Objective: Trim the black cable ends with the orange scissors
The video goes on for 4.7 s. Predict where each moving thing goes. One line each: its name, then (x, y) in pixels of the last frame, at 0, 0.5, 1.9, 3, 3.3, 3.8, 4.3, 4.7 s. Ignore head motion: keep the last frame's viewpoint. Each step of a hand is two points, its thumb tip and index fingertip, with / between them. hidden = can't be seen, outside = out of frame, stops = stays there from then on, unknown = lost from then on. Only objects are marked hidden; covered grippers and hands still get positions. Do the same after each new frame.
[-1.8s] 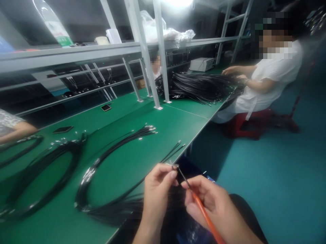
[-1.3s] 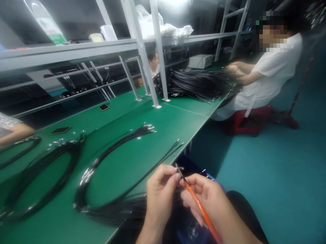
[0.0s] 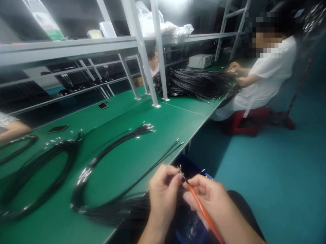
orange scissors: (199, 202) (210, 182) (212, 199) (197, 188) (208, 179) (212, 175) (211, 177) (210, 177)
single black cable: (145, 194) (151, 194) (138, 202) hidden hidden hidden hidden hidden
single black cable: (139, 179) (139, 179) (139, 179) (132, 190) (131, 194) (151, 191) (165, 190) (163, 189)
left hand: (225, 175)/(226, 178) (232, 177)/(232, 182) (231, 180)/(225, 182) (212, 161)/(214, 162) (204, 155)/(205, 157) (242, 165)/(246, 165) (244, 182)/(243, 186) (241, 183)/(243, 187)
right hand: (227, 196)/(230, 194) (240, 179)/(247, 165) (246, 205)/(236, 197) (235, 175)/(237, 169) (243, 167)/(246, 160) (249, 168)/(252, 160) (247, 172)/(253, 162) (246, 173)/(248, 164)

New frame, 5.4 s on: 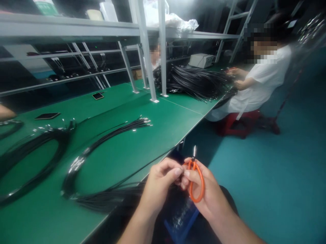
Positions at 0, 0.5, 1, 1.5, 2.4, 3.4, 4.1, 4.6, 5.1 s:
orange scissors: (195, 176) (194, 174) (191, 175) (190, 176) (189, 172) (194, 171) (189, 174) (187, 191) (188, 191)
single black cable: (139, 184) (136, 186) (134, 186) (132, 188) (128, 187) (128, 186) (128, 186) (126, 182) (130, 182)
left hand: (229, 170)/(228, 175) (223, 167)/(222, 171) (220, 165)/(222, 164) (222, 167)/(221, 171) (212, 168)/(216, 166) (220, 170)/(218, 174) (215, 167)/(215, 169) (212, 166)/(212, 166) (217, 168)/(217, 168)
right hand: (230, 171)/(233, 163) (230, 169)/(232, 161) (228, 169)/(230, 162) (227, 170)/(229, 162) (227, 165)/(230, 157) (227, 161)/(234, 154) (226, 171)/(230, 159) (215, 190)/(214, 182) (213, 187)/(217, 181)

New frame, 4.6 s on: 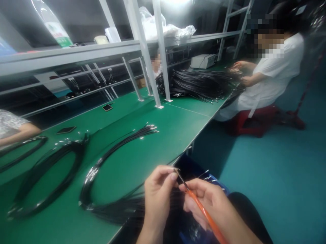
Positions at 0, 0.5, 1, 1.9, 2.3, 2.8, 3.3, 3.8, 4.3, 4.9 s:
orange scissors: (198, 202) (199, 201) (200, 200) (200, 202) (204, 206) (204, 204) (229, 197) (223, 181) (208, 181) (212, 182)
single black cable: (141, 193) (144, 193) (144, 194) (146, 193) (145, 195) (147, 198) (155, 198) hidden hidden hidden
single black cable: (141, 184) (141, 184) (141, 184) (141, 184) (141, 184) (141, 184) (141, 184) (153, 181) (147, 200) (159, 193)
left hand: (222, 174)/(221, 175) (227, 176)/(226, 177) (225, 175)/(224, 176) (225, 175)/(227, 174) (227, 175)/(229, 175) (227, 176)/(229, 178) (241, 178)/(244, 181) (229, 155)/(230, 154) (242, 183)/(244, 184) (242, 182)/(242, 190)
right hand: (226, 201)/(225, 192) (223, 197)/(228, 190) (230, 199)/(231, 195) (231, 200)/(232, 197) (235, 207)/(235, 199) (233, 198)/(234, 196) (257, 180)/(257, 172) (255, 166)/(258, 159) (241, 171)/(249, 162) (245, 171)/(251, 163)

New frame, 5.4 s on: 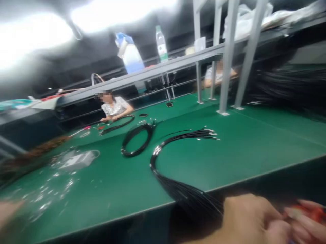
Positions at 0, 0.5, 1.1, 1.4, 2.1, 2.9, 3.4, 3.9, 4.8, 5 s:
orange scissors: (278, 198) (274, 211) (267, 185) (267, 185) (266, 182) (266, 182) (283, 200) (262, 180) (265, 198) (263, 196)
single black cable: (231, 175) (209, 188) (237, 169) (239, 168) (236, 167) (224, 168) (212, 181) (232, 166) (227, 161) (228, 161)

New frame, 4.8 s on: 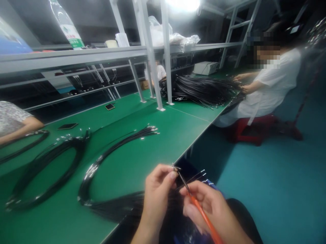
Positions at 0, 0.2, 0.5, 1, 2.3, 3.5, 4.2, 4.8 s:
orange scissors: (198, 205) (196, 203) (196, 200) (199, 198) (203, 175) (203, 180) (210, 196) (212, 205)
single black cable: (140, 192) (141, 191) (146, 189) (147, 187) (158, 187) (154, 188) (143, 194) (144, 192)
left hand: (221, 173)/(222, 174) (222, 174)/(222, 175) (225, 175)/(224, 177) (226, 175)/(226, 176) (234, 181)/(237, 183) (230, 178)/(232, 183) (228, 182)/(226, 188) (224, 178)/(225, 183)
right hand: (227, 211)/(228, 197) (224, 200)/(226, 194) (222, 194)/(225, 190) (228, 191)/(229, 193) (237, 166)/(243, 160) (237, 176)/(242, 165) (249, 196)/(236, 198) (238, 205)/(238, 198)

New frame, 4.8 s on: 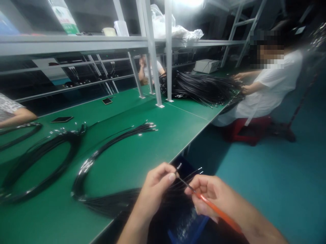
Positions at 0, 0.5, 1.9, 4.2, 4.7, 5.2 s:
orange scissors: (208, 202) (213, 196) (273, 195) hidden hidden (193, 142)
single black cable: (138, 189) (126, 195) hidden hidden hidden hidden
long bundle of black cables: (78, 186) (78, 186) (35, 219) hidden hidden (88, 136)
left hand: (222, 175)/(222, 180) (220, 170)/(220, 179) (184, 195)/(190, 194) (129, 75)/(127, 77) (78, 25)/(80, 25) (206, 171)/(207, 161)
right hand: (235, 203)/(235, 196) (245, 191)/(236, 185) outside/(319, 172) unknown

